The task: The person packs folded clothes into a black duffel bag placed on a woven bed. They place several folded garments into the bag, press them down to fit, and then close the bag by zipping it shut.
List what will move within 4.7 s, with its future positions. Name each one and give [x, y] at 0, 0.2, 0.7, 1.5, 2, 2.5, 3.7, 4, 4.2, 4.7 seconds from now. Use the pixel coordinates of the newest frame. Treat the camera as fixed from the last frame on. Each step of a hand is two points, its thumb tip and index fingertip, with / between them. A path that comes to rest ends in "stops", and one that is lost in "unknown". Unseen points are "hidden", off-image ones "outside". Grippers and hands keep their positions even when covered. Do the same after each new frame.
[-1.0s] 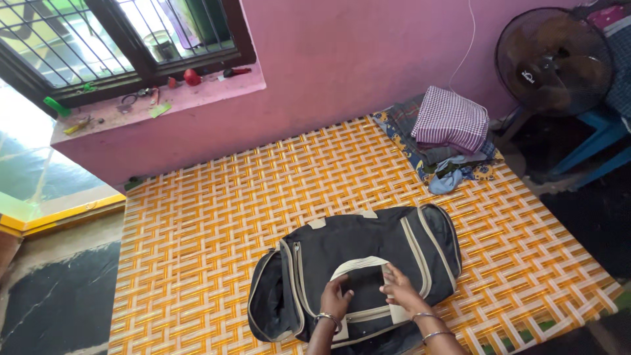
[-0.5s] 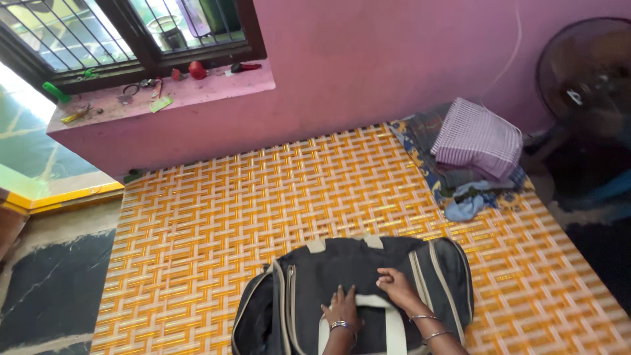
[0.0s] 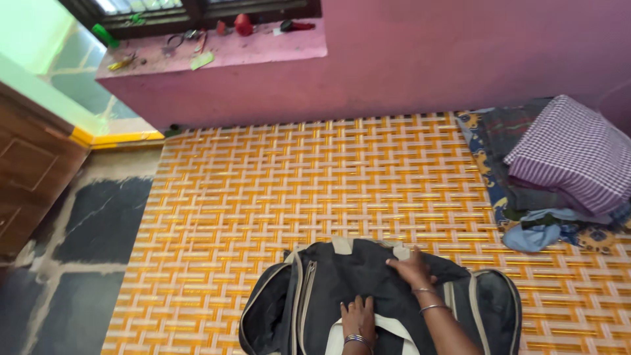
black duffel bag: [377, 308] [375, 306] [377, 312] [376, 305] [370, 308] [364, 325] [362, 321] [359, 327] [360, 324] [350, 336]
left hand: [373, 332]/[367, 299] [373, 327]/[368, 295] [367, 309]/[368, 305] [366, 315]/[369, 299] [358, 312]/[360, 308] [348, 307]/[362, 278] [373, 318]/[373, 310] [343, 307]/[348, 298] [350, 314]/[352, 305] [340, 331]/[346, 314]
right hand: [388, 258]/[420, 242] [390, 259]/[422, 245] [397, 262]/[412, 258] [395, 255]/[406, 246] [382, 314]/[386, 306] [380, 347]/[391, 338] [378, 323]/[390, 315] [366, 332]/[376, 323] [363, 338]/[370, 327] [358, 347]/[365, 337]

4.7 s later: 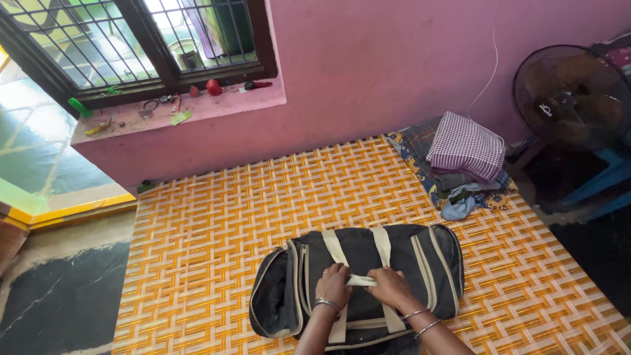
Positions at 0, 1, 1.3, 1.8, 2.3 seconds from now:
left hand: [349, 286]/[350, 272] [348, 296]/[349, 270] [351, 301]/[346, 270] [352, 310]/[351, 278] [353, 321]/[351, 310]
right hand: [366, 289]/[368, 283] [365, 299]/[370, 290] [366, 299]/[370, 290] [369, 295]/[369, 287] [376, 255]/[374, 236]

